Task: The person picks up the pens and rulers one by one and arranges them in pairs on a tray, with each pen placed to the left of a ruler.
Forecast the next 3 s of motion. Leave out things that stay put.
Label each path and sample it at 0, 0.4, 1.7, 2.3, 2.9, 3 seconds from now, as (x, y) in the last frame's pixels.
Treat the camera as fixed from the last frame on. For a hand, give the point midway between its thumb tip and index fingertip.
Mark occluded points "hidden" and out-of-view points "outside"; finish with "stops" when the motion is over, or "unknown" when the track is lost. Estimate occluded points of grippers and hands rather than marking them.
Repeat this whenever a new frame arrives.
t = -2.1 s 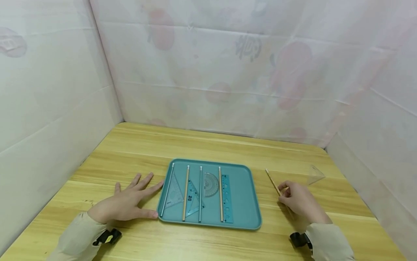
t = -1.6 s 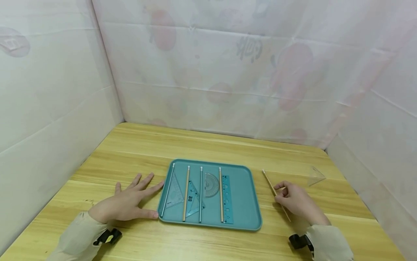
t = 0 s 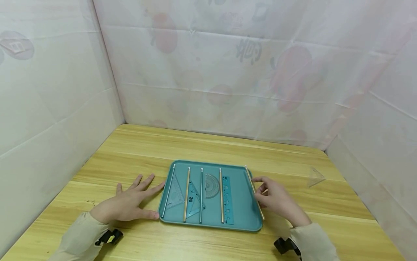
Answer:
yellow wooden pencil: (255, 192) (249, 192) (235, 195) stops
right hand: (260, 189) (255, 189) (239, 191) (237, 192) (243, 188) (246, 185)

